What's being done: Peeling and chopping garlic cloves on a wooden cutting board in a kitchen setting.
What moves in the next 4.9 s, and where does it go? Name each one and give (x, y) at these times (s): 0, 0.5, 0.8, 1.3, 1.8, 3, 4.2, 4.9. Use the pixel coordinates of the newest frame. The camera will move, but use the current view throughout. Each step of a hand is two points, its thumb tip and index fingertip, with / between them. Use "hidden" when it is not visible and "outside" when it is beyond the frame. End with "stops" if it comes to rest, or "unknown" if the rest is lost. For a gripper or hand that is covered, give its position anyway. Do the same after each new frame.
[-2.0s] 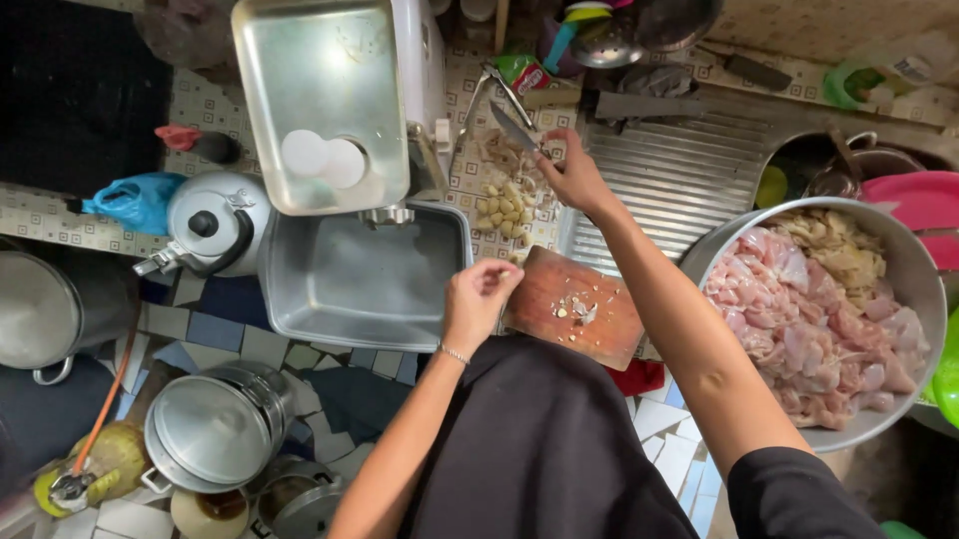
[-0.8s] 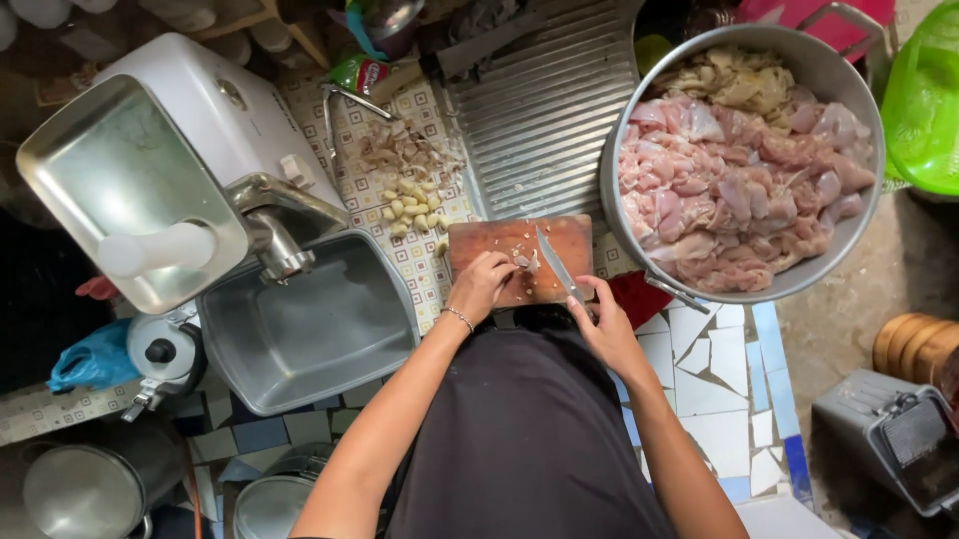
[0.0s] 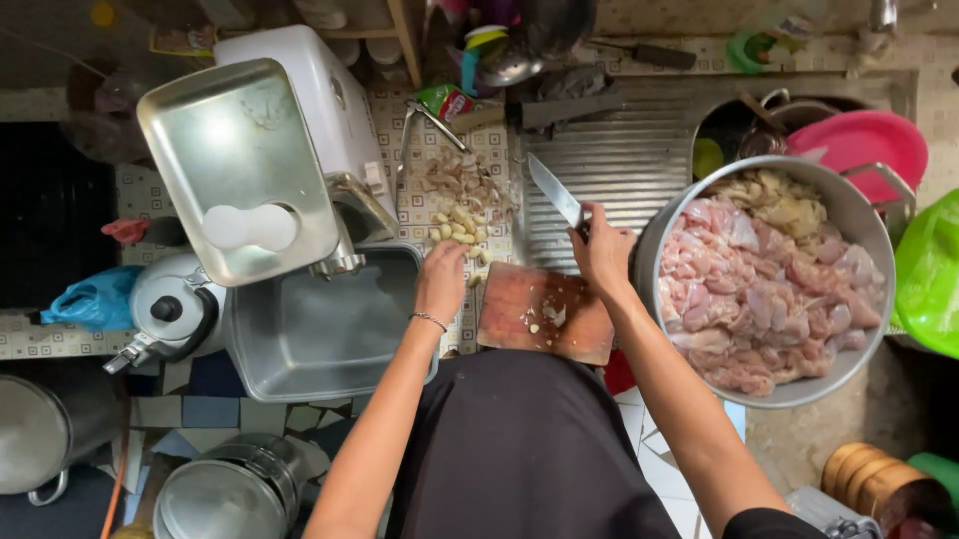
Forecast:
black-handled kitchen knife: (563, 201) (546, 183) (560, 171) (606, 255) (595, 312) (586, 189) (597, 186) (597, 186)
pile of garlic peels: (465, 181) (465, 181) (465, 181) (465, 181) (467, 181) (480, 182) (447, 177) (465, 158)
left hand: (460, 258)/(468, 249) (507, 304)/(505, 278) (480, 232)/(485, 228) (481, 218)/(478, 222) (501, 213)/(496, 220) (463, 184)/(452, 139) (475, 259)/(472, 249) (468, 296)/(470, 279)
right hand: (573, 235)/(584, 210) (553, 208)/(560, 178) (560, 201)/(572, 176) (600, 279)/(622, 256) (602, 339)/(624, 314) (596, 220)/(600, 190) (451, 166)/(420, 171) (456, 167)/(444, 147)

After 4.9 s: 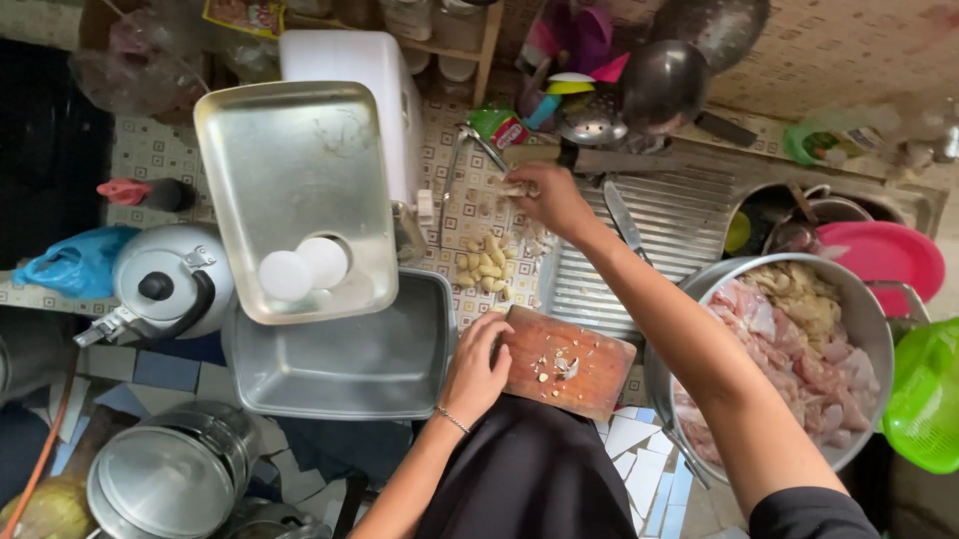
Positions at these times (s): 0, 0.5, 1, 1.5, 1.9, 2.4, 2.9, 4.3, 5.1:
metal tongs: (469, 151) (469, 151) (469, 151) (469, 151) (469, 151) (469, 151) (485, 149) (544, 82) (543, 119)
pile of garlic peels: (518, 192) (557, 344) (550, 371) (560, 365) stops
left hand: (504, 347)/(510, 330) (519, 354)/(529, 343) (533, 370)/(549, 359) (528, 339)/(537, 326) (501, 243)/(504, 223) (493, 213)/(499, 188) (479, 182)/(478, 166) (507, 101)/(513, 66) (506, 203)/(517, 168)
right hand: (510, 203)/(503, 180) (572, 359)/(564, 338) (566, 398)/(564, 371) (587, 408)/(601, 402) (588, 333)/(595, 318) (544, 256)/(547, 230) (550, 197)/(558, 187) (594, 160)/(604, 155) (565, 210)/(563, 194)

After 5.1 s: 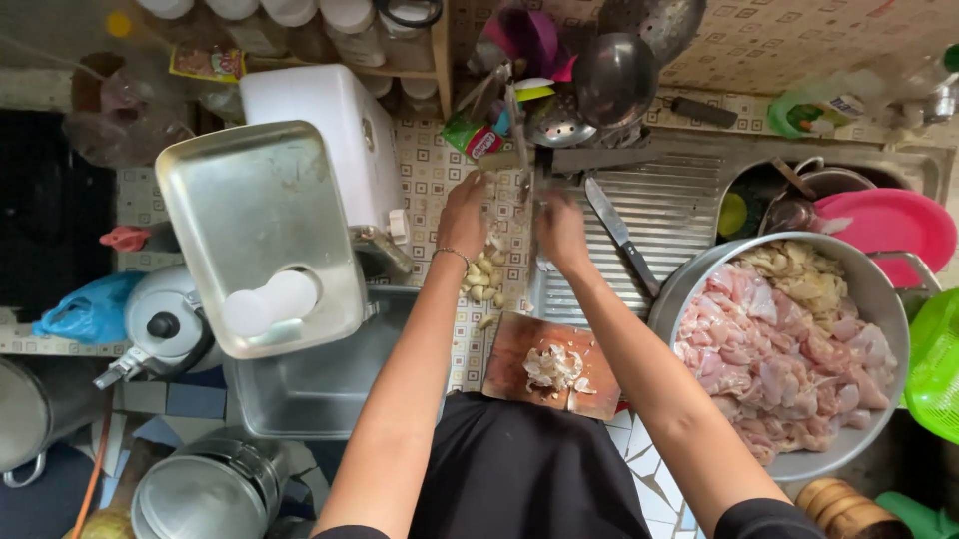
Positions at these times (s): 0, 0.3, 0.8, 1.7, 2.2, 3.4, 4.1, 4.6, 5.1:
left hand: (478, 212)/(486, 177) (483, 219)/(500, 200) (472, 226)/(473, 205) (500, 335)/(510, 325) (504, 255)/(488, 226) (556, 369)/(563, 363) (535, 287)/(532, 269) (519, 235)/(519, 229) (533, 310)/(546, 308)
right hand: (542, 211)/(538, 196) (522, 235)/(515, 205) (493, 237)/(481, 211) (571, 332)/(565, 323) (564, 379)/(563, 359) (558, 284)/(559, 275) (568, 291)/(574, 279) (572, 305)/(579, 299) (586, 340)/(585, 333)

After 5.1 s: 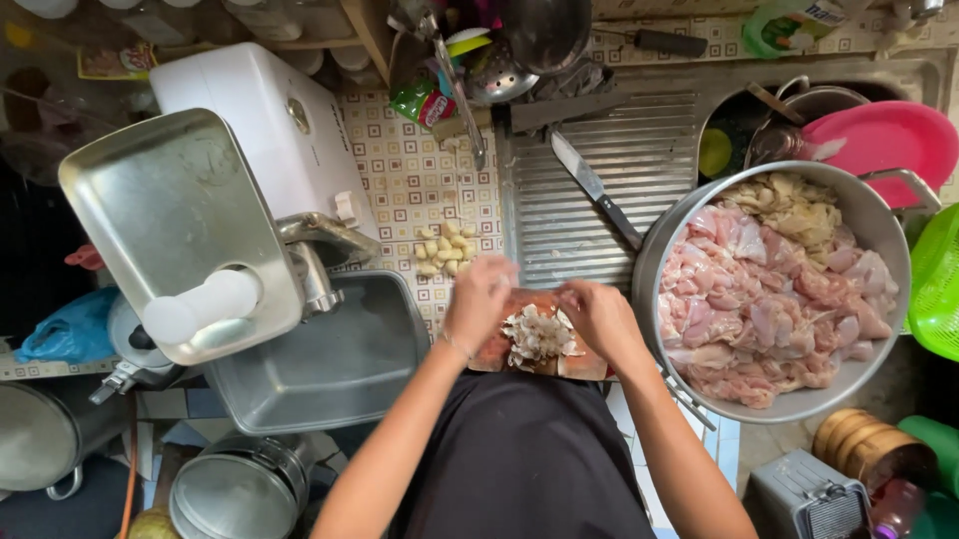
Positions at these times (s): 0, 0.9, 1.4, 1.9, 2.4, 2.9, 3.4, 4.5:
left hand: (504, 279)/(517, 276) (487, 299)/(491, 284) (475, 280)/(473, 269) (403, 190)/(404, 182) (491, 269)/(498, 264) (515, 319)/(525, 307) (521, 277)/(514, 263) (519, 221)/(527, 196)
right hand: (560, 304)/(560, 296) (452, 201)/(436, 188) (462, 224)/(445, 196) (475, 217)/(466, 210) (506, 240)/(507, 235) (567, 355)/(567, 346) (583, 329)/(584, 328) (580, 335)/(575, 332)

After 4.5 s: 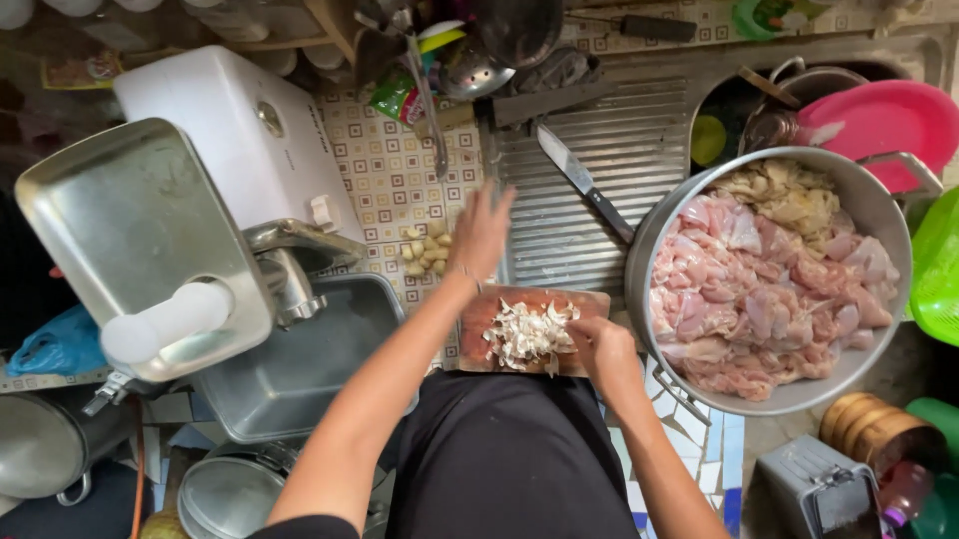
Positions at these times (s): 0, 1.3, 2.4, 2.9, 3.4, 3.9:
wooden cutting board: (533, 329) (543, 336) (531, 334) (536, 381) (827, 524) outside
pile of garlic peels: (529, 334) (529, 334) (532, 334) (531, 380) (807, 511) outside
left hand: (504, 217)/(512, 191) (495, 234)/(504, 233) (473, 333)/(462, 306) (472, 364)/(468, 331) (821, 478)/(837, 446) outside
right hand: (570, 332)/(566, 328) (570, 352)/(591, 351) (605, 347)/(608, 342) (608, 424)/(602, 409) outside outside

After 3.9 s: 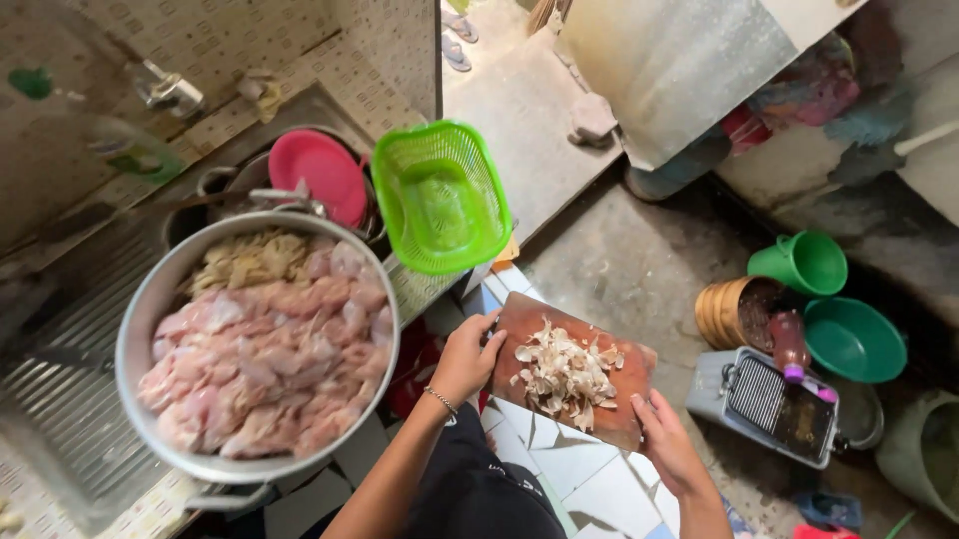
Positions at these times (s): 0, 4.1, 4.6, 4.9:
wooden cutting board: (571, 370) outside outside outside
right hand: (636, 398)/(648, 390) outside outside outside

